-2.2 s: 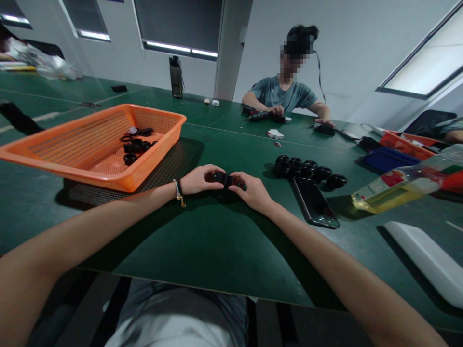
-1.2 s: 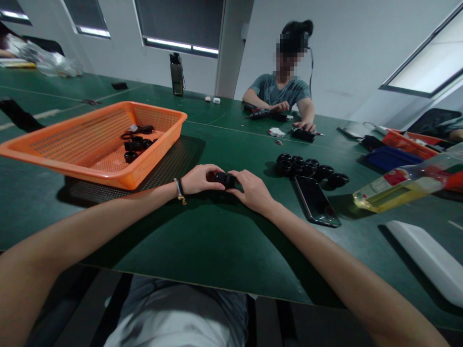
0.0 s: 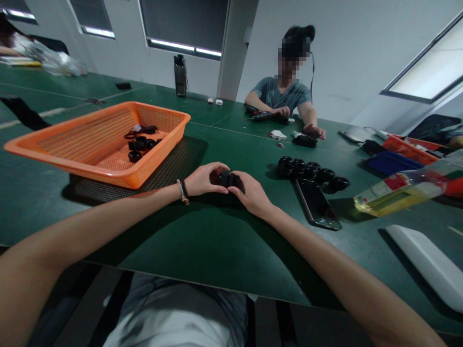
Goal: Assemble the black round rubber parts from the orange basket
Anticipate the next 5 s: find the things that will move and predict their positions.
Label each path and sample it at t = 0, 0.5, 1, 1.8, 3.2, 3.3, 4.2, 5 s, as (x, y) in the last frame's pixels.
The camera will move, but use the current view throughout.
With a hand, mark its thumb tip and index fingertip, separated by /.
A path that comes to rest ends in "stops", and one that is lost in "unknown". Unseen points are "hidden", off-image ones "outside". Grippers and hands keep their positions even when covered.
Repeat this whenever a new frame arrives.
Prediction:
black round two-piece rubber assembly: (229, 179) (232, 179) (232, 178) (232, 181) (232, 178) (231, 176) (232, 188) (236, 187)
left hand: (229, 192)/(228, 175) (233, 186)/(228, 183) (234, 186)/(231, 177) (233, 181)/(230, 182) (233, 181)/(228, 178) (234, 182)/(231, 178) (226, 177)/(230, 187) (231, 171)/(233, 187)
right hand: (227, 187)/(227, 176) (231, 188)/(230, 174) (231, 184)/(232, 173) (230, 189)/(229, 174) (232, 180)/(232, 175) (233, 178)/(233, 176) (241, 180)/(235, 185) (245, 177)/(238, 183)

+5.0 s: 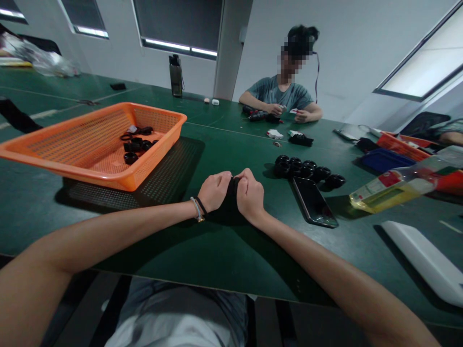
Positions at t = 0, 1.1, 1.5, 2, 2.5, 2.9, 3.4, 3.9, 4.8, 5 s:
black round two-piece rubber assembly: (234, 187) (232, 187) (232, 185) (232, 187) (232, 185) (233, 185) (230, 179) stops
left hand: (228, 171)/(230, 187) (223, 177)/(223, 187) (226, 170)/(228, 188) (227, 175)/(229, 188) (222, 172)/(225, 189) (225, 172)/(225, 184) (219, 174)/(222, 180) (218, 166)/(223, 183) (224, 164)/(226, 181) (225, 163)/(225, 188)
right hand: (243, 177)/(236, 183) (242, 179)/(236, 184) (242, 176)/(235, 181) (240, 182)/(233, 183) (241, 178)/(234, 182) (243, 177)/(237, 184) (225, 185)/(227, 173) (228, 181)/(228, 175) (231, 179)/(230, 173) (231, 185)/(230, 172)

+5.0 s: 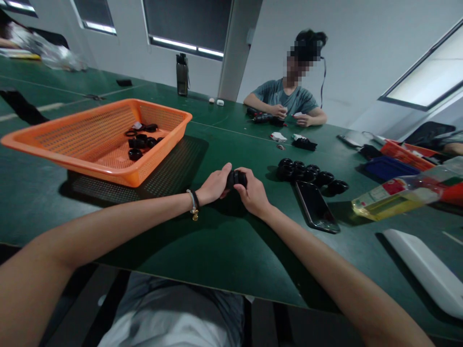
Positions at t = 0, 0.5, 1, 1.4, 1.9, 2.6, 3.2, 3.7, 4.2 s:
left hand: (229, 164)/(228, 188) (221, 167)/(227, 183) (225, 167)/(227, 178) (228, 168)/(229, 178) (229, 164)/(228, 186) (224, 167)/(229, 181) (227, 168)/(228, 178) (226, 162)/(230, 183) (225, 174)/(227, 181)

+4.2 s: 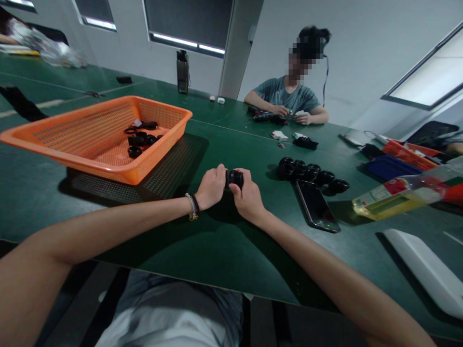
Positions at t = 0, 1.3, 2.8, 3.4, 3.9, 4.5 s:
black round two-piece rubber assembly: (232, 178) (236, 184) (237, 186) (239, 186) (237, 178) (245, 172)
left hand: (225, 173)/(227, 180) (232, 168)/(233, 189) (232, 169)/(233, 190) (234, 175)/(231, 182) (234, 169)/(231, 171) (233, 169)/(232, 163)
right hand: (229, 185)/(231, 173) (243, 179)/(239, 182) (243, 178)/(240, 184) (246, 176)/(242, 186) (243, 169)/(236, 177) (238, 176)/(241, 165)

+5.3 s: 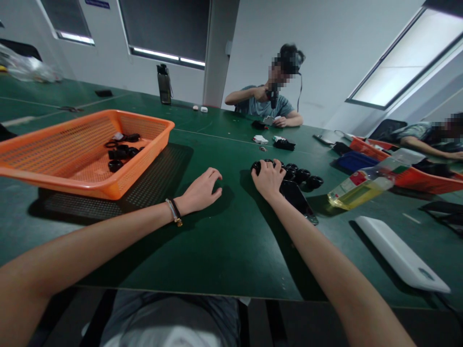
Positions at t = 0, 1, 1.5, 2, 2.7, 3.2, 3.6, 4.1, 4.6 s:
black round rubber half: (114, 155) (114, 155) (116, 148) (117, 142) (212, 194) (209, 182) (200, 187) (199, 187) (200, 180)
black round rubber half: (123, 151) (123, 151) hidden hidden (220, 189) (223, 186) (212, 194) (222, 183) (222, 182)
left hand: (221, 189)/(222, 182) (225, 214)/(225, 212) (151, 136)/(143, 138) (142, 135)/(124, 137) (214, 202)/(222, 196) (212, 179)/(218, 171) (198, 192)/(207, 179) (207, 195)/(203, 177) (205, 188)/(206, 178)
right hand: (255, 169)/(258, 163) (219, 199)/(208, 185) (213, 194)/(208, 184) (214, 194)/(209, 183) (223, 187)/(213, 182) (226, 185)/(217, 181) (204, 202)/(204, 188) (217, 186)/(219, 178) (219, 186)/(216, 180)

